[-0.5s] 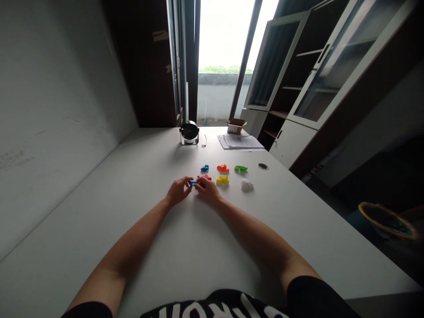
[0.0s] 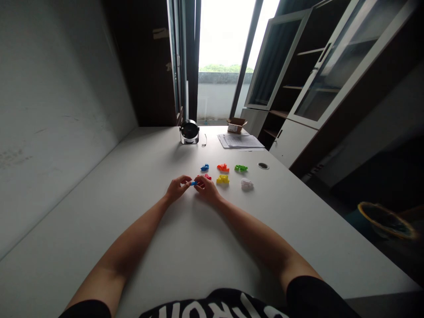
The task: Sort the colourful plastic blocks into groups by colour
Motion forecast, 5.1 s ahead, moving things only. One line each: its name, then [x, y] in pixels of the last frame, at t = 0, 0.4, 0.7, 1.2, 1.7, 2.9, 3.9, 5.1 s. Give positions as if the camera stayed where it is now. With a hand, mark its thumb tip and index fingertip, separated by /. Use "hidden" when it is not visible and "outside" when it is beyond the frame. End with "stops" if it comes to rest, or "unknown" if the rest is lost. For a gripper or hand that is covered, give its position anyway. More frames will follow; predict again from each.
small blue plastic block: [193, 183] [193, 181] [193, 181] [195, 181] [196, 182] [193, 184] [200, 165] [201, 166]
left hand: [191, 183]/[192, 181] [191, 183]/[193, 180] [191, 183]/[193, 180] [192, 184]/[193, 181] [195, 184]/[195, 181] [191, 182]/[192, 182] [184, 180]/[187, 180] [174, 183]/[180, 177]
right hand: [195, 185]/[195, 182] [195, 185]/[195, 181] [195, 185]/[195, 182] [197, 183]/[197, 180] [196, 183]/[199, 183] [194, 187]/[195, 185] [201, 164]/[200, 163] [195, 171]/[192, 172]

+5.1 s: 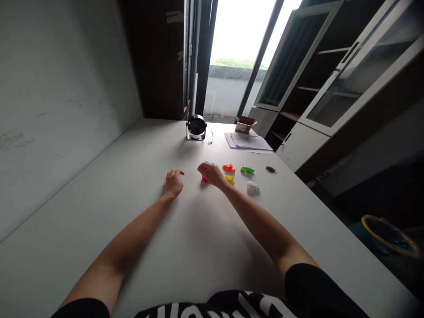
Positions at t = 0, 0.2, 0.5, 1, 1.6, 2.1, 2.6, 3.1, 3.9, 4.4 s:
small blue plastic block: hidden [184, 177] [186, 178] [195, 178] [197, 179] [197, 180] [197, 179] [198, 180] [201, 170] [210, 160]
left hand: [178, 180]/[184, 175] [183, 179]/[187, 175] [184, 180]/[185, 177] [192, 180]/[195, 177] [192, 179]/[196, 177] [194, 181]/[196, 178] [194, 181]/[196, 176] [196, 181]/[197, 178] [192, 179]/[194, 174] [193, 180]/[195, 179]
right hand: [201, 170]/[198, 171] [195, 182]/[193, 184] [198, 185]/[195, 185] [199, 178]/[198, 180] [199, 181]/[200, 179] [199, 180]/[200, 178] [200, 179]/[201, 179] [201, 179]/[200, 180] [203, 171]/[203, 170] [211, 163]/[211, 159]

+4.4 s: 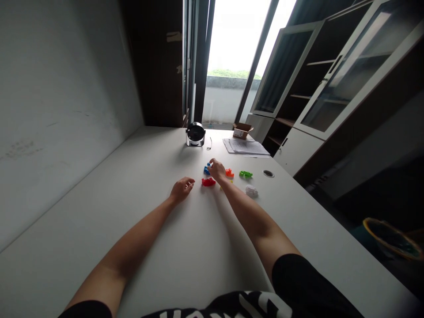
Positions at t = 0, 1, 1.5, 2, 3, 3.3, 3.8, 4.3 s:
left hand: [193, 185]/[195, 184] [191, 186]/[194, 186] [194, 191]/[197, 190] [197, 210]/[201, 197] [202, 215]/[202, 195] unknown
right hand: [210, 168]/[210, 164] [212, 167]/[209, 167] [213, 193]/[210, 194] [208, 212]/[203, 201] unknown

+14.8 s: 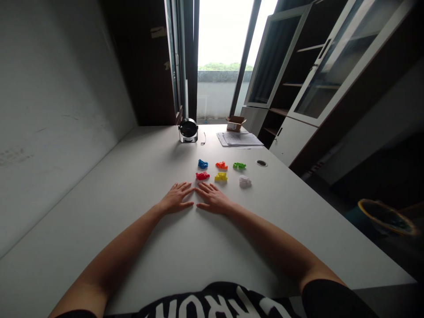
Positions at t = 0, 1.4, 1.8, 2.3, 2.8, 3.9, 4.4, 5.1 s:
bunch of blue plastic blocks: [203, 164] [203, 164] [203, 164] [203, 162] hidden [188, 170] [191, 171] [185, 164]
bunch of orange plastic blocks: [221, 166] [221, 166] [221, 166] [222, 165] [211, 165] [196, 168] [196, 167] [193, 164]
bunch of green plastic blocks: [239, 166] [239, 166] [239, 166] [232, 162] [217, 166] [202, 170] [201, 165] [196, 166]
bunch of red plastic blocks: [203, 176] [203, 176] [203, 176] [198, 174] [196, 172] hidden hidden [171, 176]
bunch of yellow plastic blocks: [221, 178] [221, 178] [221, 178] [220, 174] [215, 172] [197, 177] stops
bunch of white plastic blocks: [245, 182] [245, 182] hidden hidden hidden hidden hidden [201, 178]
left hand: [193, 204]/[196, 189] [193, 203]/[196, 189] [217, 194]/[222, 181] [224, 178]/[222, 165] [212, 174]/[209, 162] [193, 173]/[191, 167] [196, 175]/[193, 170] [196, 177]/[195, 168]

